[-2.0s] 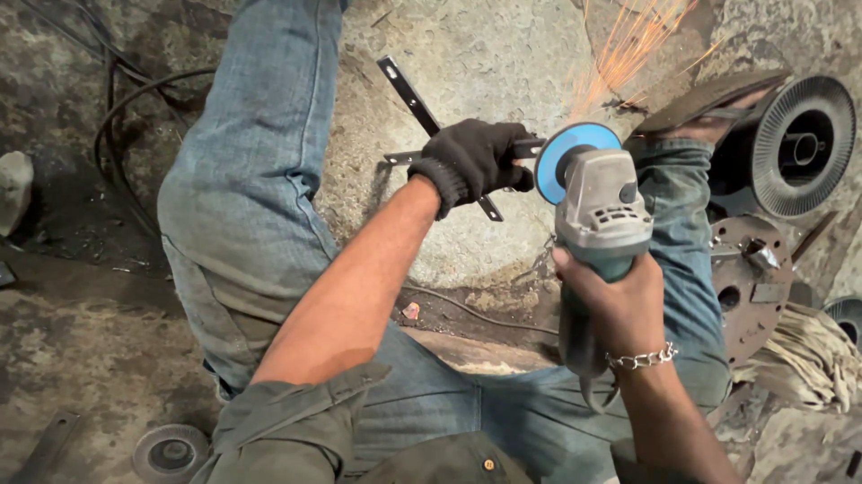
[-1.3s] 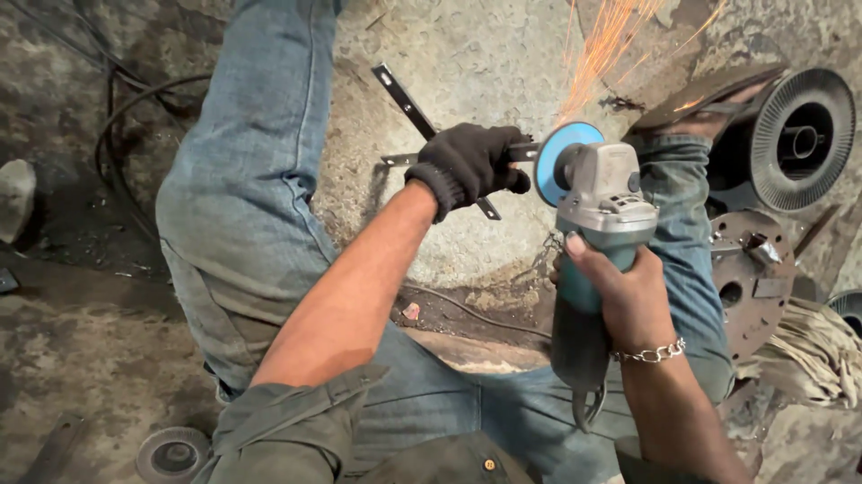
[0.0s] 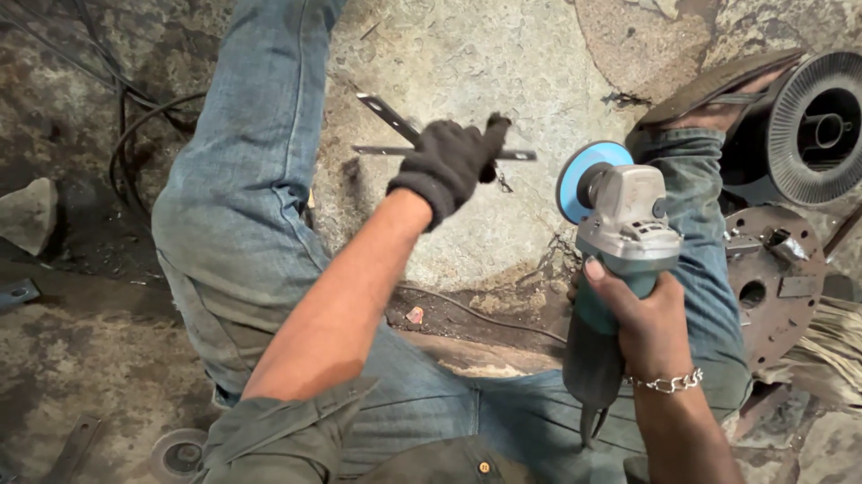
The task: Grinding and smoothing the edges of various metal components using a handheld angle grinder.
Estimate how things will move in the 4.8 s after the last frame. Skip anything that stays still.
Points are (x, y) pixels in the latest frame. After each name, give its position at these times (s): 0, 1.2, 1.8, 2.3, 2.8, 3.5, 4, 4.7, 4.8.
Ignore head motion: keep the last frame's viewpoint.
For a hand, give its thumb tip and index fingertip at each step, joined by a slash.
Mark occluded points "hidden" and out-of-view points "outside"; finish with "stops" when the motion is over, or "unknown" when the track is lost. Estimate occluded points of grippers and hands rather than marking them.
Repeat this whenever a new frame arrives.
angle grinder with blue disc: (620, 265) (586, 261) (598, 261) (601, 253) (599, 255) (613, 256) (614, 261) (602, 271) (596, 269)
cross-shaped metal bracket: (438, 151) (436, 152) (439, 157) (438, 158) (441, 156) (450, 163) stops
left hand: (485, 150)/(495, 127) (512, 166)/(491, 161) (508, 166)/(496, 163) (512, 167)/(498, 163) (512, 164)/(499, 165) (522, 177)/(507, 173) (516, 175)/(505, 173) (530, 193)/(525, 174) (529, 193)/(523, 175)
right hand: (593, 268)/(595, 261) (560, 274)/(568, 269) (574, 271)/(585, 260) (574, 265)/(587, 259) (570, 268)/(583, 266) (583, 268)/(606, 268) (583, 268)/(601, 266) (579, 284)/(579, 269) (576, 286)/(578, 273)

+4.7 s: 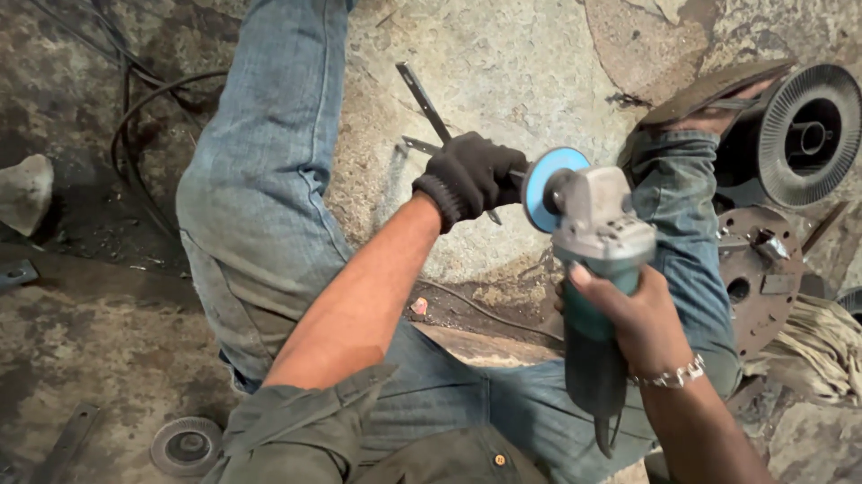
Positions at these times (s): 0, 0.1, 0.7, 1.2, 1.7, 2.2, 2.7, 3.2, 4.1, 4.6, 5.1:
angle grinder with blue disc: (601, 266) (594, 264) (583, 272) (583, 268) (585, 282) (596, 270) (592, 278) (600, 254) (590, 234) (586, 237) (589, 230)
cross-shaped metal bracket: (455, 159) (451, 158) (450, 158) (446, 157) (447, 162) (442, 161) (440, 156) (435, 171) stops
left hand: (527, 191)/(523, 172) (527, 191)/(520, 172) (517, 195)/(513, 177) (514, 195)/(510, 177) (513, 202)/(505, 182) (508, 204)/(503, 183) (506, 196)/(499, 176) (524, 187)/(501, 173) (524, 184)/(504, 175) (522, 180)/(500, 168) (525, 181)/(499, 170)
right hand: (580, 278)/(577, 264) (577, 280)/(575, 267) (571, 292)/(564, 275) (576, 289)/(559, 270) (590, 295)/(558, 281) (622, 274)/(561, 279) (593, 290)/(565, 280) (564, 280)/(591, 255) (549, 260)/(603, 227) (544, 262)/(600, 231) (543, 255)/(601, 223)

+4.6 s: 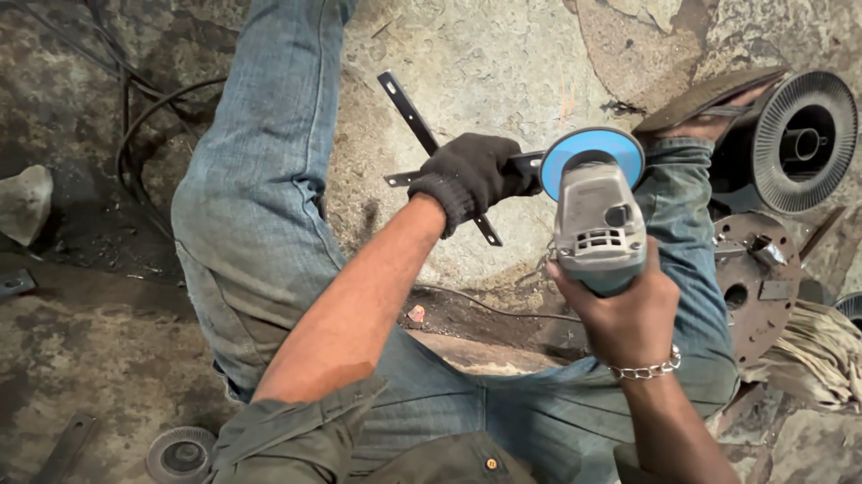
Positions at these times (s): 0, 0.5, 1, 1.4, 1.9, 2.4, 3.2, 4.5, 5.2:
angle grinder with blue disc: (598, 242) (601, 235) (657, 243) (638, 247) (640, 245) (633, 241) (626, 238) (629, 247) (625, 245)
cross-shaped metal bracket: (446, 171) (447, 171) (460, 133) (488, 123) (478, 134) (459, 146) (447, 151) (505, 150) (517, 151)
left hand: (534, 183)/(512, 171) (537, 184)/(510, 172) (516, 170)/(522, 148) (510, 165)/(524, 148) (500, 168)/(511, 160) (484, 190)/(485, 181) (468, 163)/(481, 153) (456, 222)/(445, 226) (457, 243)/(453, 223)
right hand: (554, 267)/(613, 236) (553, 259)/(614, 229) (622, 252)/(639, 230) (604, 256)/(621, 236) (607, 255)/(621, 234) (607, 251)/(619, 232) (601, 247)/(611, 230) (602, 252)/(611, 236) (599, 256)/(607, 237)

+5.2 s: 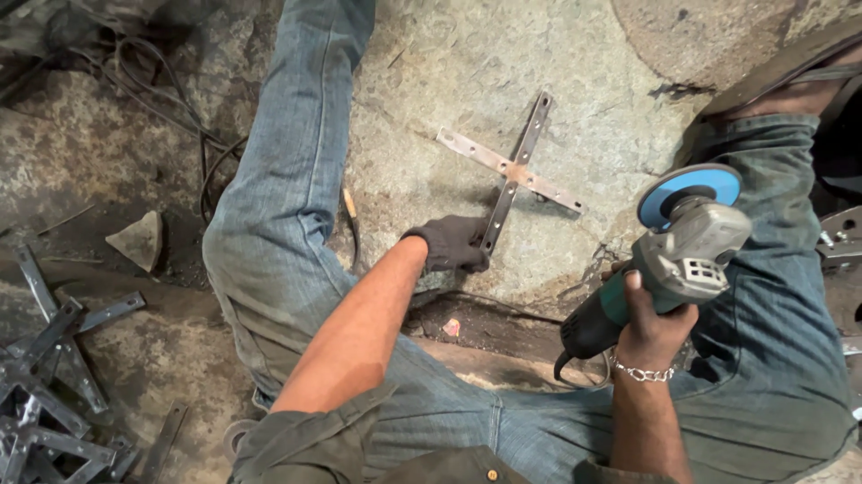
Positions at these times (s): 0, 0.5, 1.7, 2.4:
angle grinder with blue disc: (667, 266) (675, 271) (697, 251) (675, 265)
cross-shaped metal bracket: (515, 172) (545, 147) (506, 11) outside
left hand: (483, 266)/(484, 246) (503, 243)/(523, 235) (492, 92)/(508, 101) (424, 34)/(437, 22)
right hand: (631, 279)/(646, 257) (640, 281)/(658, 259) (661, 260)/(675, 240) (637, 272)/(654, 256)

